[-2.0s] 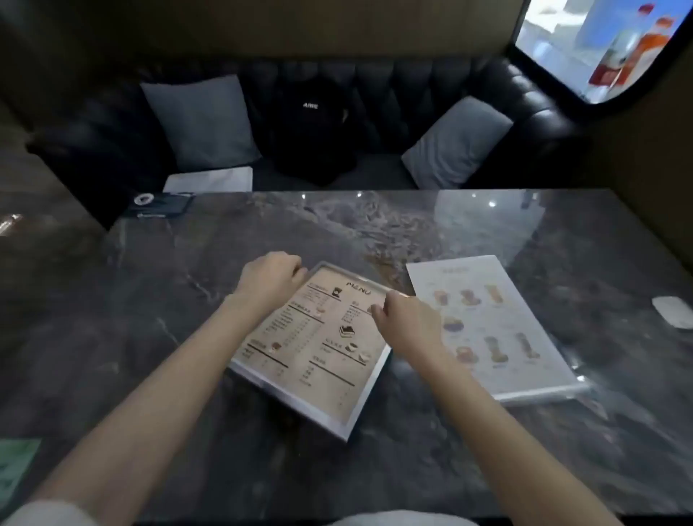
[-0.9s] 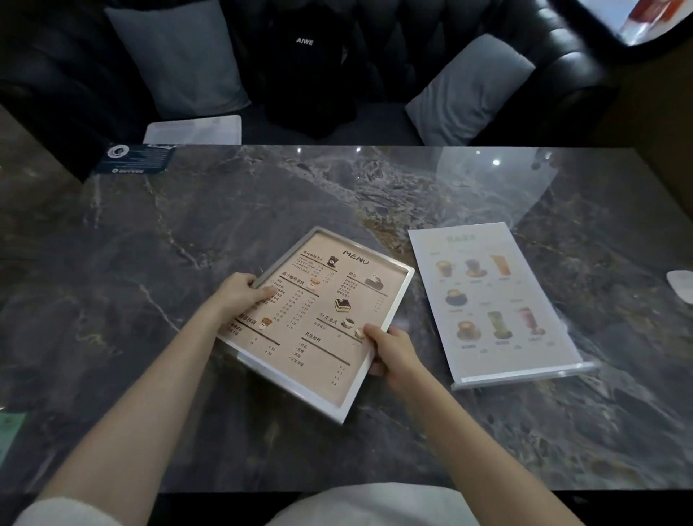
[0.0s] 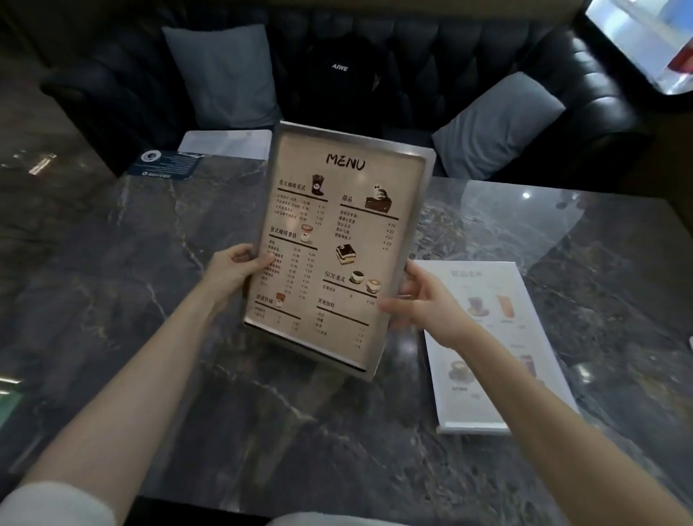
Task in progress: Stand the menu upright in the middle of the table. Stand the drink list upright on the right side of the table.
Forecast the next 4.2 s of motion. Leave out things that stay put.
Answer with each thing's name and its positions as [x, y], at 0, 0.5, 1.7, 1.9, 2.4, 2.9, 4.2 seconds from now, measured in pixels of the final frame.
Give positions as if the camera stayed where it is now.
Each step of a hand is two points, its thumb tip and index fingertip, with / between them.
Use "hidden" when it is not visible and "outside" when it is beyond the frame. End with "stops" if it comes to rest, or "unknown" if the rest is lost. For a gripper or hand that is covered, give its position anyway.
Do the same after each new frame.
brown menu in metal frame stand: [332, 249] [339, 237] [319, 260] [318, 259] [311, 264] stops
white drink list in acrylic stand: [489, 338] [489, 338] [489, 338] [489, 338] [489, 338] [489, 338] [566, 296]
left hand: [274, 258]/[271, 256] [283, 248]/[285, 242] [271, 268]/[271, 255] [271, 268]/[271, 254] [306, 288]/[295, 301] [440, 347]/[421, 312] [489, 315]/[490, 280]
right hand: [378, 305]/[376, 264] [377, 306]/[379, 271] [358, 322]/[355, 305] [359, 322]/[356, 302] [386, 321]/[386, 321] [537, 332]/[536, 306] [609, 399]/[606, 364]

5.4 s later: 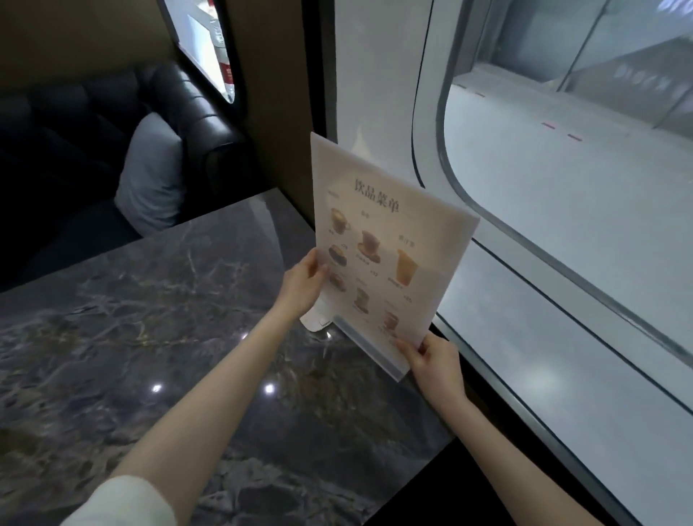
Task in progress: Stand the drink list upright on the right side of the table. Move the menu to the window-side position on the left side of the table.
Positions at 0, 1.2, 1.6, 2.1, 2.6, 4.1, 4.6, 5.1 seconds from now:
white drink list in acrylic stand: [370, 266] [392, 277] [392, 276] [392, 287] stops
left hand: [327, 262]/[331, 249] [349, 269]/[341, 252] [348, 277]/[342, 265] [289, 326]/[289, 341] [57, 411]/[44, 386] outside outside outside
right hand: [397, 337]/[399, 339] [405, 360]/[410, 351] [410, 375]/[420, 383] [332, 365]/[333, 385] [106, 380]/[116, 383] outside outside outside

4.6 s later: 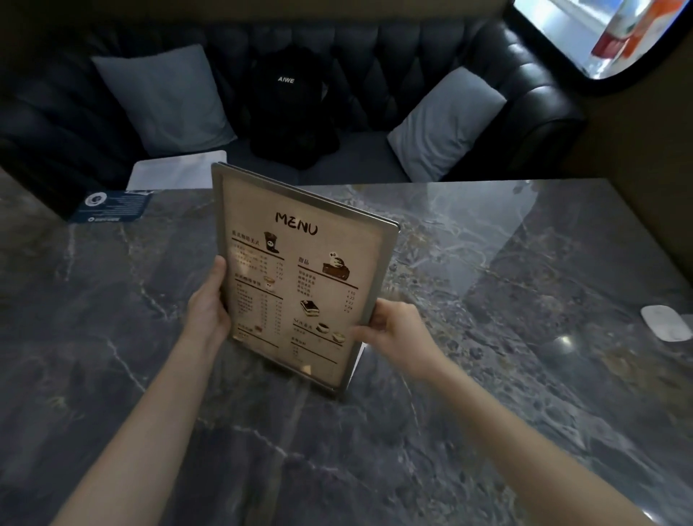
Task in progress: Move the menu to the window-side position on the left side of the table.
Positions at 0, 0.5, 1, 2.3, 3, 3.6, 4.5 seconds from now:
brown menu in metal frame stand: [297, 282] [457, 234] [691, 216] outside outside outside outside
left hand: [226, 257]/[244, 262] [366, 198]/[375, 214] [575, 171]/[554, 195] [642, 161]/[640, 178] [631, 184]/[607, 184] [643, 236]/[654, 247] [621, 261]/[639, 263]
right hand: [348, 332]/[345, 313] [496, 292]/[490, 271] outside outside outside outside outside

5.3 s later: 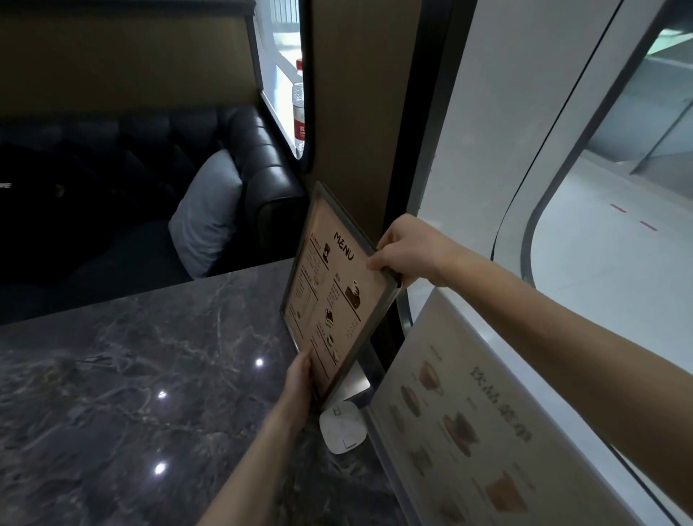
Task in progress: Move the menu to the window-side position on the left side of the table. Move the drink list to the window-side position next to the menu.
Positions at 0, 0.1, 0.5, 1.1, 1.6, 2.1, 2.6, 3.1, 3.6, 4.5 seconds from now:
brown menu in metal frame stand: [330, 298] [334, 297] [350, 291] [358, 291] [358, 300] [361, 316] stops
white drink list in acrylic stand: [460, 439] [460, 439] [460, 439] [460, 439] [460, 439] [454, 449] [453, 455] [435, 435] [436, 430] [437, 427]
left hand: [311, 348]/[331, 347] [313, 349]/[334, 346] [332, 343]/[352, 345] [340, 343]/[354, 346] [348, 383]/[351, 394] [416, 494]/[395, 442] [413, 508]/[395, 456] [388, 497]/[375, 445] [388, 495]/[375, 444] [382, 477]/[374, 442]
right hand: [362, 259]/[367, 264] [366, 258]/[372, 262] [386, 256]/[392, 259] [392, 253]/[400, 256] [401, 251]/[403, 266] [451, 318]/[457, 334] [463, 329]/[524, 383] [449, 309]/[500, 348] [452, 306]/[499, 348] [454, 305]/[467, 312]

